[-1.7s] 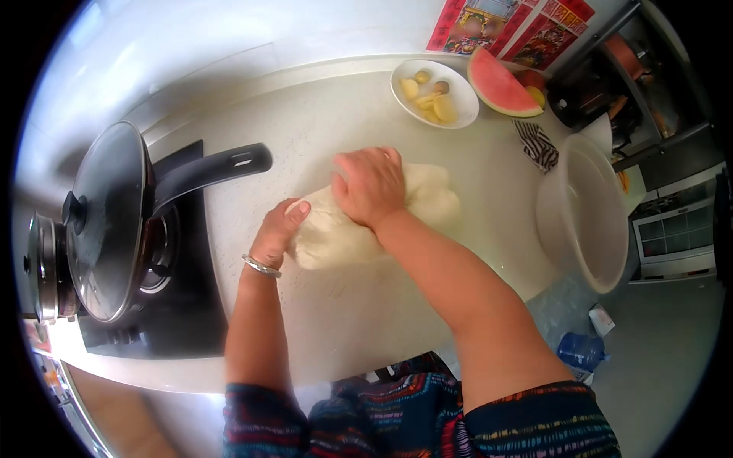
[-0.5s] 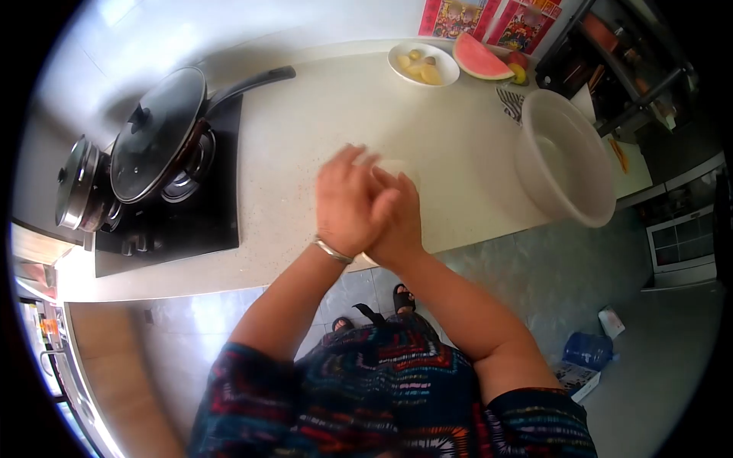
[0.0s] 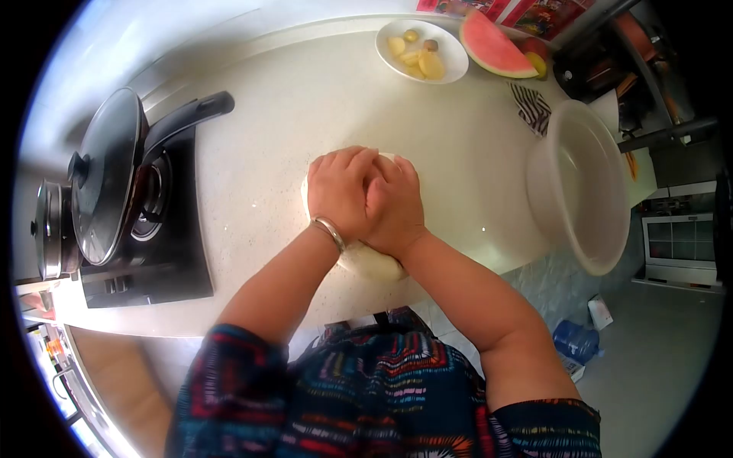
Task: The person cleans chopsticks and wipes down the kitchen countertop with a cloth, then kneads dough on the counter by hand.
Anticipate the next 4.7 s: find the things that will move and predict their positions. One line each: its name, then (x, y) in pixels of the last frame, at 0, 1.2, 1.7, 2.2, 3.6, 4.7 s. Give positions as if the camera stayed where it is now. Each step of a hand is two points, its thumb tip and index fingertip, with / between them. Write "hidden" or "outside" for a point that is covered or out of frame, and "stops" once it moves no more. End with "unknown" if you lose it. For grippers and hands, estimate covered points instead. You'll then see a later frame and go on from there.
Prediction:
large lump of white dough: (362, 215) (384, 270) (370, 180) (367, 150) (348, 207) (338, 265)
left hand: (374, 183)/(372, 154) (380, 308)/(355, 276) (360, 150)/(344, 133) (347, 94)/(335, 100) (308, 150)/(313, 157) (314, 283)/(301, 243)
right hand: (348, 200)/(348, 173) (393, 304)/(397, 275) (379, 151)/(389, 129) (376, 93)/(378, 100) (366, 157)/(371, 135) (313, 237)/(309, 217)

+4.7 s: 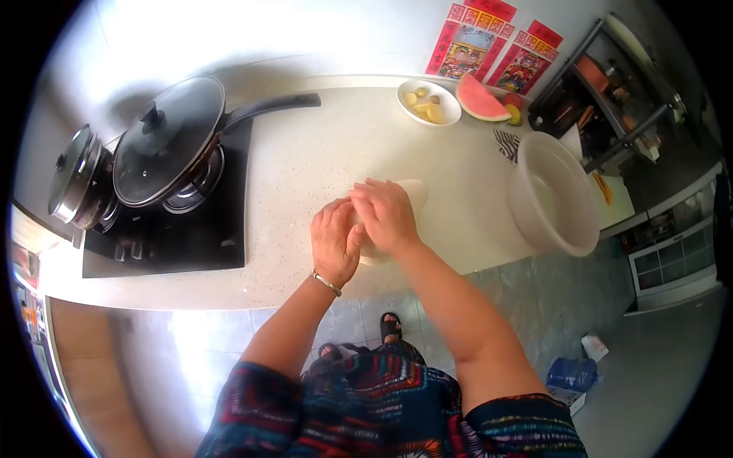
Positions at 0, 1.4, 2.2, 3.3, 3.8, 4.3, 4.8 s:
large lump of white dough: (378, 221) (384, 209) (384, 181) (383, 203) (382, 222) (374, 193) (380, 200)
left hand: (362, 226)/(352, 202) (371, 158)/(354, 155) (385, 167)/(368, 147) (372, 229)/(369, 242) (391, 242)/(379, 207) (385, 147)/(371, 157) (384, 146)/(374, 157)
right hand: (361, 199)/(357, 189) (385, 166)/(384, 172) (422, 219)/(398, 233) (400, 165)/(397, 174) (376, 236)/(387, 214) (385, 151)/(386, 157) (387, 158)/(387, 168)

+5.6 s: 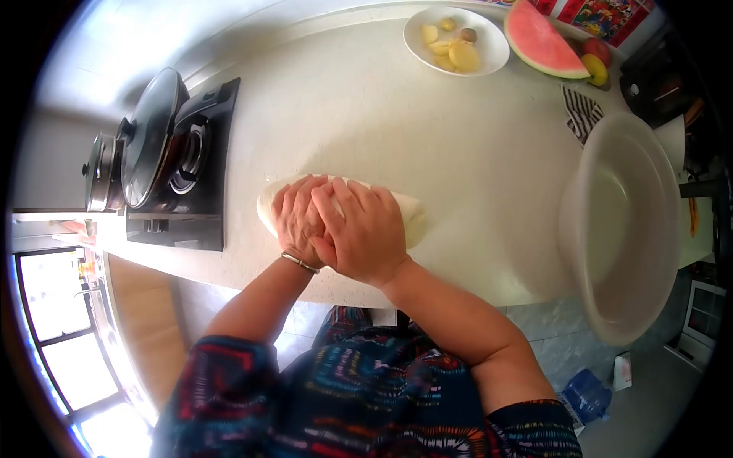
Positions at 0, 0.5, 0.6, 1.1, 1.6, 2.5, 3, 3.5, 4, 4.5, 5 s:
large lump of white dough: (341, 213) (337, 175) (341, 163) (294, 242) (307, 199) (349, 211) (262, 274) (313, 191) (345, 149) (304, 270) (315, 280)
left hand: (342, 213)/(332, 184) (341, 115)/(336, 129) (340, 97)/(340, 107) (259, 219)/(259, 197) (283, 162)/(298, 155) (312, 238)/(300, 223) (268, 301)/(256, 244) (325, 157)/(328, 122) (343, 79)/(336, 66) (296, 275)/(284, 233) (258, 282)/(255, 253)
right hand: (318, 229)/(319, 192) (338, 113)/(354, 129) (345, 100)/(359, 122) (286, 229)/(290, 217) (305, 178)/(305, 156) (345, 125)/(376, 130) (256, 264)/(257, 245) (309, 151)/(316, 138) (341, 87)/(354, 82) (318, 256)/(336, 226) (373, 244)/(383, 219)

